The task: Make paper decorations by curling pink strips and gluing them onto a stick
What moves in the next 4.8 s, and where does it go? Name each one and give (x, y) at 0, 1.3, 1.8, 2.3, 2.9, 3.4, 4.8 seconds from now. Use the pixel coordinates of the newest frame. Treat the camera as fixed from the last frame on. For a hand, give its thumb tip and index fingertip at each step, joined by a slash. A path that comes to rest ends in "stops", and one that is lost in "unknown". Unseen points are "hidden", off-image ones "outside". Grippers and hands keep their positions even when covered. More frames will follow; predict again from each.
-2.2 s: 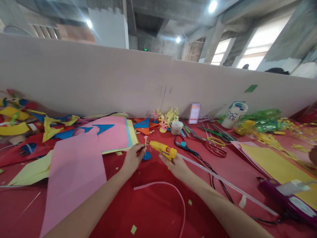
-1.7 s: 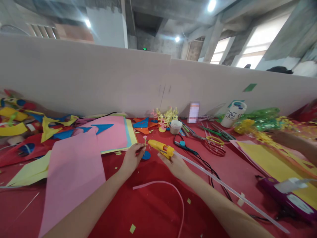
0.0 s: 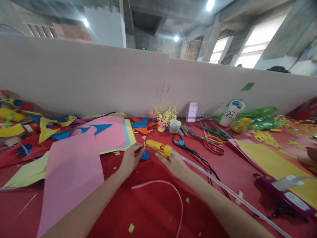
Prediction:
yellow hot glue gun: (160, 148) (163, 147) (184, 136) (185, 143) stops
long pink paper strip: (172, 186) (172, 186) (172, 186) (172, 186) (182, 214) (179, 175) (170, 170)
left hand: (145, 148)/(146, 149) (145, 147)/(146, 149) (144, 148)/(145, 147) (144, 148)/(146, 147) (145, 148)/(146, 148) (146, 149)/(147, 148) (147, 150)/(147, 141)
right hand: (157, 153)/(156, 152) (158, 152)/(155, 149) (179, 135)/(180, 144) (182, 137)/(185, 144) (140, 190)/(139, 186) (154, 142)/(154, 145) (149, 143)/(147, 141)

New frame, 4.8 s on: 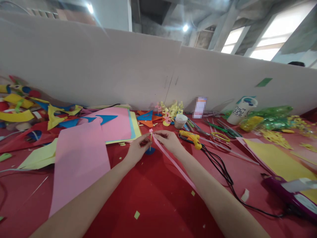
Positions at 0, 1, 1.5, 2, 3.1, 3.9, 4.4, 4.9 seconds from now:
long pink paper strip: (174, 163) (176, 165) (174, 166) (174, 165) (172, 168) (174, 167) (155, 136) (174, 167)
left hand: (151, 143)/(152, 134) (151, 143)/(154, 135) (150, 142)/(152, 137) (150, 142)/(153, 136) (151, 142)/(153, 143) (151, 142)/(151, 142) stops

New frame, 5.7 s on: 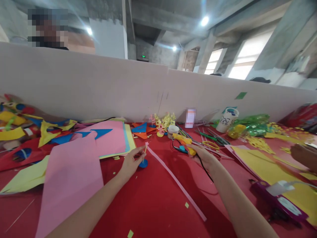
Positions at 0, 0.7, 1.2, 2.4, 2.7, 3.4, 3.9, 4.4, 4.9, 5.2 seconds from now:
yellow hot glue gun: (185, 142) (166, 149) (164, 150) (163, 151) (163, 150) (174, 146) (190, 145) (185, 146) (189, 150) (189, 150)
long pink paper strip: (176, 180) (172, 169) (158, 156) (158, 157) (159, 157) (173, 169) (173, 168) (173, 169) (183, 174) (182, 174)
right hand: (185, 146)/(187, 148) (162, 155)/(160, 154) (161, 156)/(160, 160) (160, 157)/(158, 155) (160, 157)/(158, 155) (170, 150)/(168, 157) (188, 147)/(189, 154) (186, 145)/(190, 152) (147, 148)/(145, 146) (147, 148)/(145, 147)

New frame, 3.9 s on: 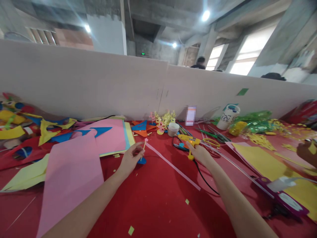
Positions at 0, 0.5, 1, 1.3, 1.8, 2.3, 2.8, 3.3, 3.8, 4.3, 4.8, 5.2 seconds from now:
wooden stick with blue round base: (143, 151) (143, 151) (143, 151) (144, 152) (145, 151) (144, 152) (146, 150) (144, 149) (144, 148) (154, 157) (152, 154) (153, 157)
long pink paper strip: (172, 165) (173, 166) (183, 171) (182, 170) (181, 171) (182, 171) (152, 145) (150, 145) (164, 166) (147, 144) (144, 146) (147, 153)
left hand: (144, 151)/(144, 144) (144, 151)/(143, 143) (144, 151)/(145, 144) (144, 152)/(145, 144) (144, 152)/(146, 146) (145, 152)/(145, 147) (145, 153)/(146, 154) (144, 151)/(145, 151) (143, 151)/(144, 149) (150, 157)/(154, 156) (149, 156)/(153, 155) (152, 159)/(154, 158)
right hand: (187, 145)/(188, 151) (185, 142)/(189, 149) (146, 145)/(144, 144) (146, 146)/(144, 144) (146, 145)/(146, 145) (147, 145)/(146, 146) (148, 144)/(147, 144) (147, 149)/(149, 142) (157, 157)/(150, 161) (155, 146)/(156, 149) (154, 151)/(149, 145) (149, 152)/(146, 151)

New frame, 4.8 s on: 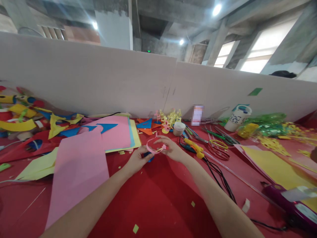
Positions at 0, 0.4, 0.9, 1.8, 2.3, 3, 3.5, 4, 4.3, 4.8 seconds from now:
yellow hot glue gun: (196, 147) (196, 147) (196, 147) (196, 147) (199, 131) (170, 137) (168, 138) stops
wooden stick with blue round base: (157, 153) (158, 155) (151, 145) (150, 144) (149, 143) stops
long pink paper strip: (149, 144) (152, 151) (156, 143) (161, 145) (159, 139) (151, 137) (147, 139) (147, 139) (157, 144) (159, 146)
left hand: (154, 154)/(157, 153) (156, 158)/(159, 157) (151, 150)/(150, 142) (150, 150)/(149, 143) (149, 148)/(148, 143) (147, 147)/(146, 141) (148, 148)/(147, 142) stops
right hand: (159, 150)/(154, 143) (154, 151)/(151, 149) (159, 145)/(156, 143) (189, 133)/(191, 138) (191, 142)/(192, 141) (168, 146)/(166, 142) (166, 147)/(165, 146) (165, 148)/(165, 147) (166, 147)/(166, 148) (166, 148)/(168, 150)

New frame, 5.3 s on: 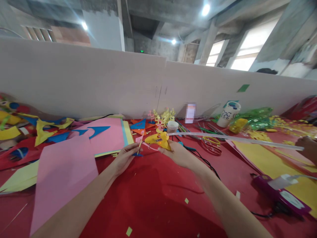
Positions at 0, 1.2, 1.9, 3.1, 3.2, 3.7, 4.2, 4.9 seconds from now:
yellow hot glue gun: (159, 139) hidden (189, 145) stops
wooden stick with blue round base: (140, 145) (140, 145) (145, 148) (147, 150) (147, 151) (148, 149) (147, 149) (160, 160)
long pink paper strip: (152, 148) (157, 149) (159, 162) (149, 150) (146, 148) (146, 146) (160, 171) (158, 157)
left hand: (139, 149)/(139, 145) (140, 149)/(140, 146) (145, 152)/(145, 149) (147, 155)/(148, 151) (148, 155)/(149, 152) (149, 155)/(148, 154) (146, 154)/(147, 153) (157, 166)/(158, 163)

